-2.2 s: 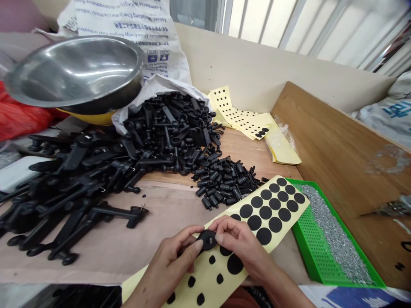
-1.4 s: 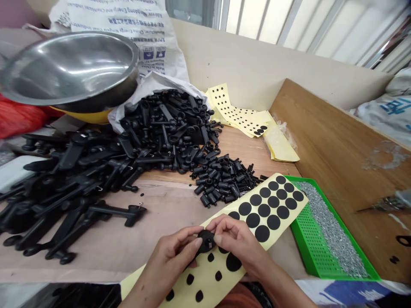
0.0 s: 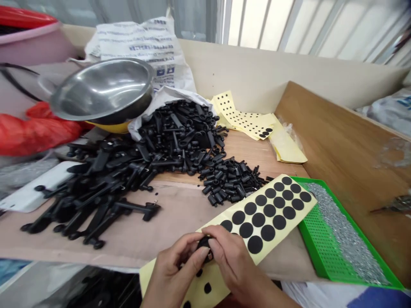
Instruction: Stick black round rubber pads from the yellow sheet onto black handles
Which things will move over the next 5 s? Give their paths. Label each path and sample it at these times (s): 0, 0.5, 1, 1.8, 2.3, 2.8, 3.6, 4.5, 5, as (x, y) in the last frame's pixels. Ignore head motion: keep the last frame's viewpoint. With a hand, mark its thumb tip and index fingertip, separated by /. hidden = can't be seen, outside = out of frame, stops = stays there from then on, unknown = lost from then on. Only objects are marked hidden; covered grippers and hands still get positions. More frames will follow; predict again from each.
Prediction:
yellow sheet of black round pads: (234, 240) (245, 241) (222, 240) (227, 243) (220, 241) (222, 243) (225, 247) stops
black plastic handle: (136, 207) (136, 207) (136, 207) (136, 207) (136, 207) (144, 209) (194, 229) (204, 238) (203, 239)
black round rubber pad: (232, 242) (232, 242) (232, 242) (232, 242) (210, 247) (215, 243) (223, 235) (219, 231) (218, 232)
left hand: (208, 246)/(208, 239) (171, 288)/(178, 264) (210, 263)/(213, 248) (219, 265)/(217, 249) (201, 261)/(210, 250) (144, 212)/(157, 201) (197, 231)/(204, 210) (206, 244)/(215, 225) (209, 242)/(219, 226)
right hand: (213, 243)/(201, 236) (242, 242)/(234, 235) (232, 239)/(223, 237) (228, 241)/(224, 244) (229, 252)/(223, 256) unknown

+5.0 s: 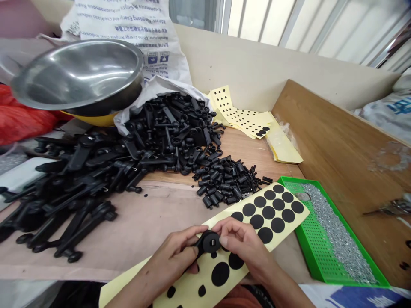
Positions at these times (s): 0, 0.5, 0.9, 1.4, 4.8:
left hand: (201, 251)/(212, 231) (202, 247)/(212, 231) (204, 246)/(212, 234) (207, 245)/(210, 240) unknown
right hand: (220, 240)/(226, 244) (218, 242)/(224, 244) (219, 243)/(223, 245) (218, 245)/(215, 248) unknown

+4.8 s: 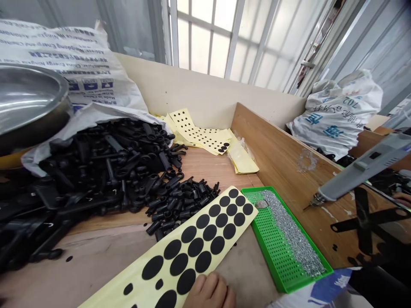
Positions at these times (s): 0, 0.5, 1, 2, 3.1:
yellow sheet of black round pads: hidden (183, 258) (166, 276) (160, 298) (169, 293)
black round rubber pad: (166, 301) (166, 301) (166, 301) (166, 301) outside

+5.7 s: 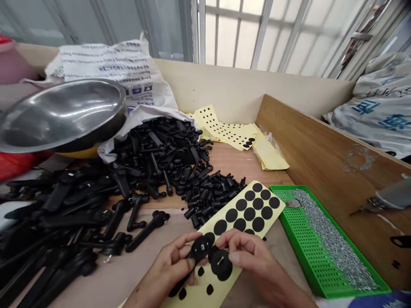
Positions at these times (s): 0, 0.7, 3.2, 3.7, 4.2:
yellow sheet of black round pads: (212, 261) (212, 261) (212, 261) (212, 261) (192, 284)
black plastic handle: (190, 264) hidden outside outside hidden
black round rubber pad: (220, 261) (211, 255) outside outside hidden
right hand: (232, 259)/(238, 262) (221, 253)/(227, 257) outside outside (202, 268)/(192, 270)

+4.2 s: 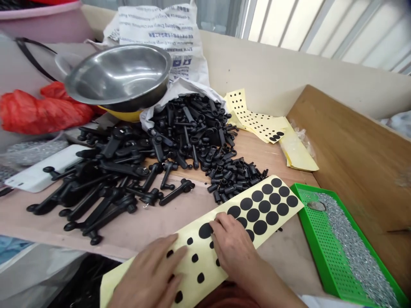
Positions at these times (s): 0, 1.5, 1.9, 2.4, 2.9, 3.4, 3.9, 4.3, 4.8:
yellow sheet of black round pads: (215, 242) (221, 229) (223, 241) stops
black plastic handle: (177, 192) (175, 191) (198, 218) (201, 226) (200, 228) (201, 228) (203, 231) stops
black round rubber pad: (205, 231) (205, 242) (225, 220) (221, 223) (218, 225) (217, 225) (216, 227) stops
left hand: (179, 271)/(192, 249) (177, 191)/(187, 184) (204, 218)/(212, 207) (206, 228)/(216, 212) (202, 231)/(217, 215) (207, 227)/(213, 218) (208, 222)/(215, 221) (208, 223)/(215, 222) (206, 226)/(215, 224)
right hand: (219, 234)/(210, 233) (220, 243)/(220, 244) (232, 221)/(236, 228) (228, 225)/(234, 230) (226, 230)/(229, 231) stops

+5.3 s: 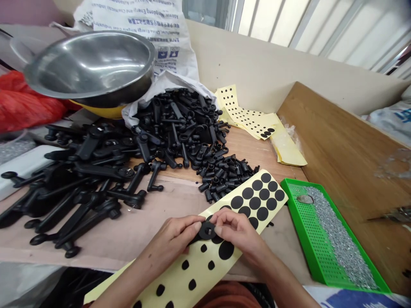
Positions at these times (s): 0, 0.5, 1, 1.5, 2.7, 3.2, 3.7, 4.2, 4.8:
left hand: (200, 224)/(209, 224) (203, 222)/(210, 226) (204, 221)/(208, 230) (204, 221)/(208, 229) (204, 227)/(209, 224) (204, 236)/(210, 223) (203, 239)/(211, 223) (200, 239)/(211, 225) (194, 239)/(210, 224)

